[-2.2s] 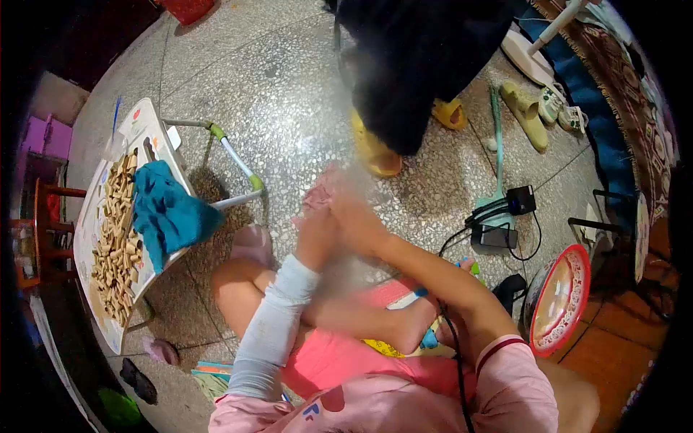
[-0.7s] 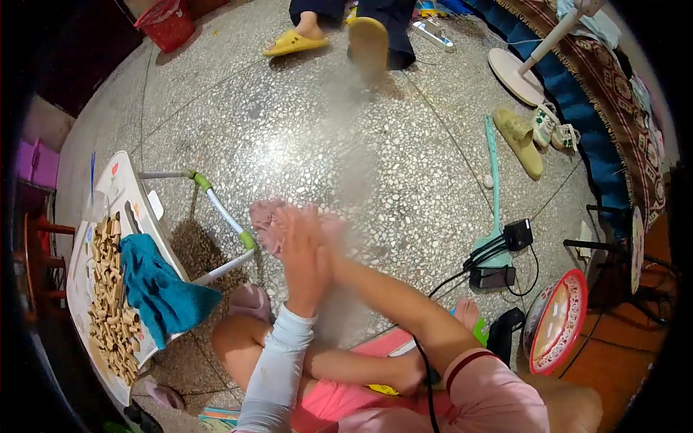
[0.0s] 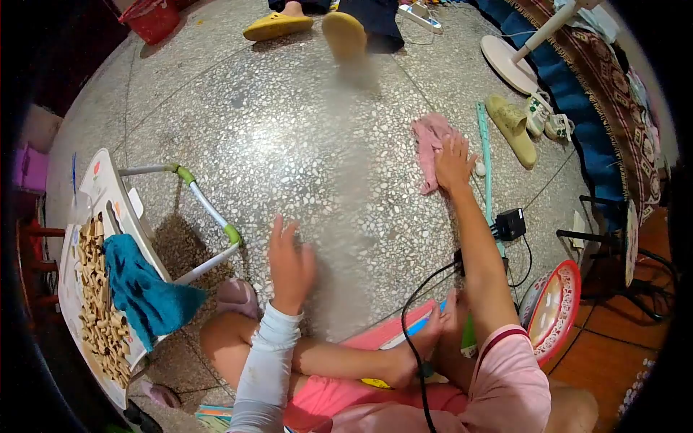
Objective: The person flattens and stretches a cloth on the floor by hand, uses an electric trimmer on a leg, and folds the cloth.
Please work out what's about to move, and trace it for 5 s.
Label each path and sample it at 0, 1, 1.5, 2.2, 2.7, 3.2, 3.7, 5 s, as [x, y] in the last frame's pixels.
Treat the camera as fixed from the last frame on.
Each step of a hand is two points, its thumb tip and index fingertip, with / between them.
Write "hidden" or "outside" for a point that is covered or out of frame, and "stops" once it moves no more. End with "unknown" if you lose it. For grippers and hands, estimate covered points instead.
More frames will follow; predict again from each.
pink cloth: [439, 149] [294, 224] [279, 208] [414, 136] [278, 184] [309, 252] [289, 176] [374, 182]
left hand: [304, 248]/[293, 224] [302, 244]/[292, 220] [308, 246]/[299, 220] [317, 252]/[312, 226] [305, 245]/[296, 221] [317, 250]/[308, 228] [303, 247]/[295, 224] [312, 249]/[309, 230]
right hand: [441, 152]/[448, 137] [280, 267]/[262, 251] [276, 216]/[266, 193] [405, 140]/[407, 132] [256, 219]/[243, 202] [296, 293]/[281, 277] [262, 181]/[257, 166] [369, 175]/[372, 161]

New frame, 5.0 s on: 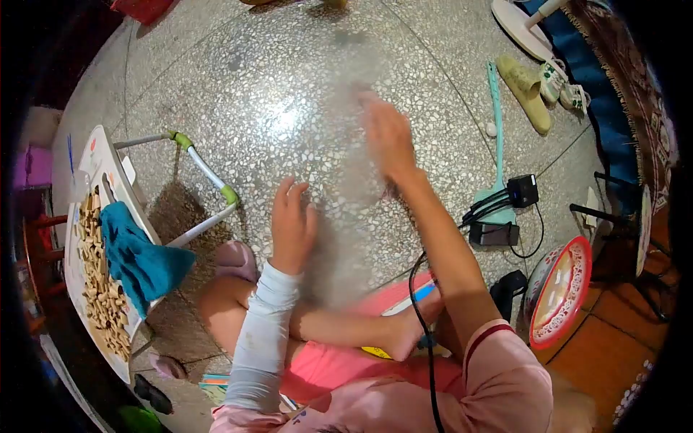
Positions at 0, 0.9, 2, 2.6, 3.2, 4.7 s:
pink cloth: [374, 135] [337, 155] [330, 192] [334, 163] [410, 99] [319, 195]
left hand: [308, 206]/[304, 186] [290, 186]/[302, 179] [280, 182]/[274, 171] [300, 200]/[289, 172] [318, 202]/[310, 170] [314, 209]/[314, 195]
right hand: [368, 127]/[372, 113] [312, 205]/[305, 198] [398, 172]/[393, 162] [325, 161]/[331, 153] [387, 91]/[398, 71] [362, 202]/[365, 181]

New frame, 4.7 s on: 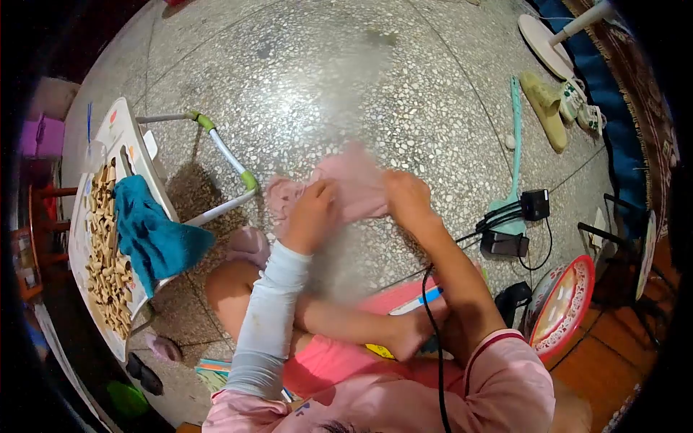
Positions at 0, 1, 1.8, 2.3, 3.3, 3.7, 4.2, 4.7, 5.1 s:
pink cloth: [341, 189] [334, 134] [345, 104] [317, 149] [403, 115] [453, 124] [368, 84] [330, 184] [332, 204]
left hand: [335, 202]/[337, 188] [317, 196]/[314, 172] [321, 182]/[317, 162] [312, 174]/[308, 155] [309, 175]/[306, 159] [317, 179]/[313, 159] [320, 172]/[312, 153] [303, 171]/[292, 152] [314, 191]/[312, 183]
right hand: [383, 200]/[387, 180] [327, 120]/[327, 100] [314, 93]/[325, 72] [291, 200]/[284, 177] [411, 98]/[417, 83] [461, 103]/[468, 92] [322, 92]/[319, 78] [322, 257]/[316, 244] [353, 191]/[353, 172]

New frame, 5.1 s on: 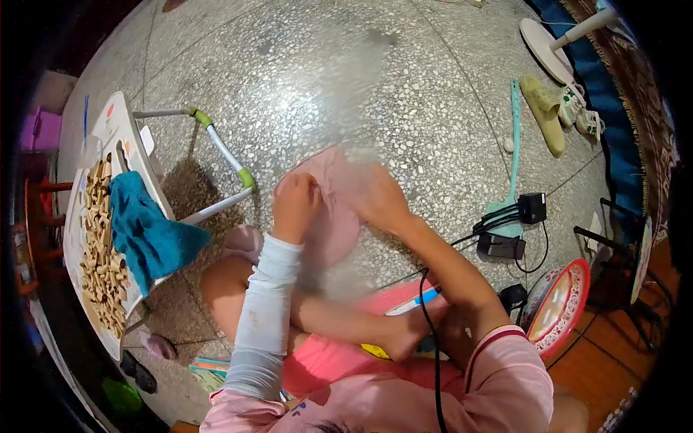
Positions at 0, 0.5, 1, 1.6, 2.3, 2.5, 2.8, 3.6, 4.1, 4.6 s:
pink cloth: [330, 204] [350, 190] [347, 188] [362, 168] [463, 116] [456, 103] [366, 82] [347, 234] [361, 231] [474, 149]
left hand: [312, 190]/[310, 182] [303, 183]/[303, 170] [306, 196]/[302, 185] [307, 185]/[302, 169] [313, 181]/[313, 166] [320, 185]/[319, 170] [320, 179]/[314, 161] [303, 175]/[298, 154] [313, 184]/[310, 165] [322, 237]/[322, 215]
right hand: [352, 191]/[352, 172] [323, 219]/[319, 198] [325, 201]/[315, 178] [323, 180]/[319, 155] [452, 94]/[466, 84] [430, 78]/[436, 65] [319, 75]/[312, 64] [334, 287]/[317, 277] [348, 257]/[335, 236] [451, 148]/[450, 126]

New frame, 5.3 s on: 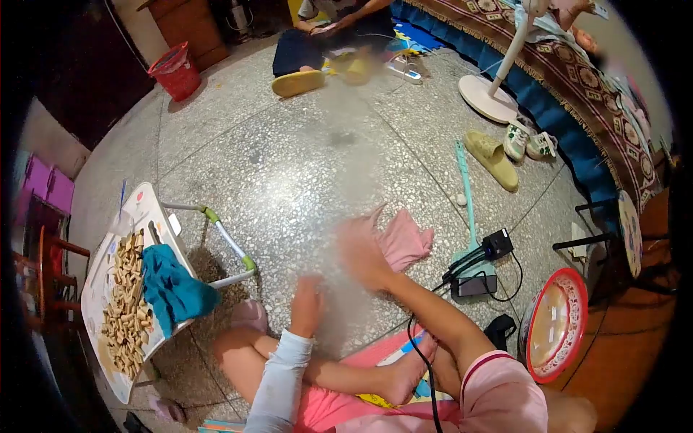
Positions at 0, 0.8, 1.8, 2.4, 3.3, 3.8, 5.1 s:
pink cloth: [388, 238] [386, 243] [379, 254] [351, 298] [347, 298] [357, 290] [322, 289]
left hand: [323, 291]/[320, 280] [327, 298]/[324, 285] [320, 291]/[318, 276] [303, 284]/[302, 271] [303, 293]/[297, 287] [329, 302]/[320, 300] [280, 287]/[278, 285]
right hand: [348, 255]/[348, 243] [345, 267]/[343, 246] [340, 277]/[336, 263] [347, 323]/[333, 318] [429, 320]/[426, 324] [342, 322]/[346, 317] [364, 291]/[356, 283]

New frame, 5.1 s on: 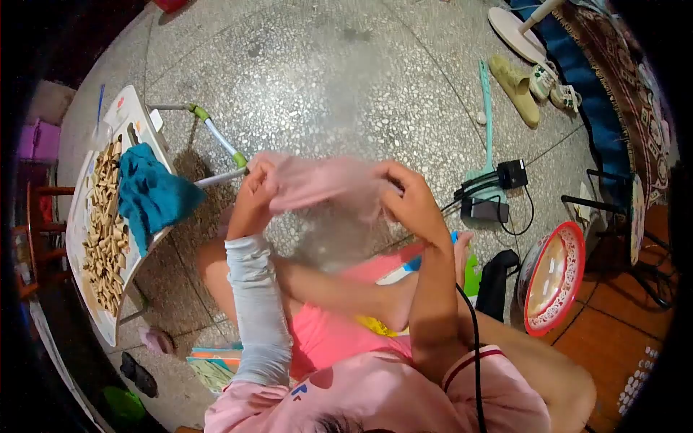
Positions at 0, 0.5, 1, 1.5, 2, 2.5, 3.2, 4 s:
pink cloth: [327, 184] [330, 181] [339, 192] [351, 165] [375, 110] [438, 109] [344, 202] [418, 96]
left hand: [275, 181]/[273, 178] [279, 158]/[277, 164] [290, 181]/[288, 181] [295, 177]/[288, 163] [295, 175]/[291, 162] [308, 177]/[304, 163] [309, 181]/[307, 164] [306, 167]/[306, 154]
right hand: [378, 190]/[368, 179] [387, 167]/[376, 161] [391, 181]/[384, 169] [335, 182]/[345, 153] [361, 111]/[364, 95] [426, 108]/[441, 97] [320, 214]/[325, 189] [410, 84]/[423, 73]

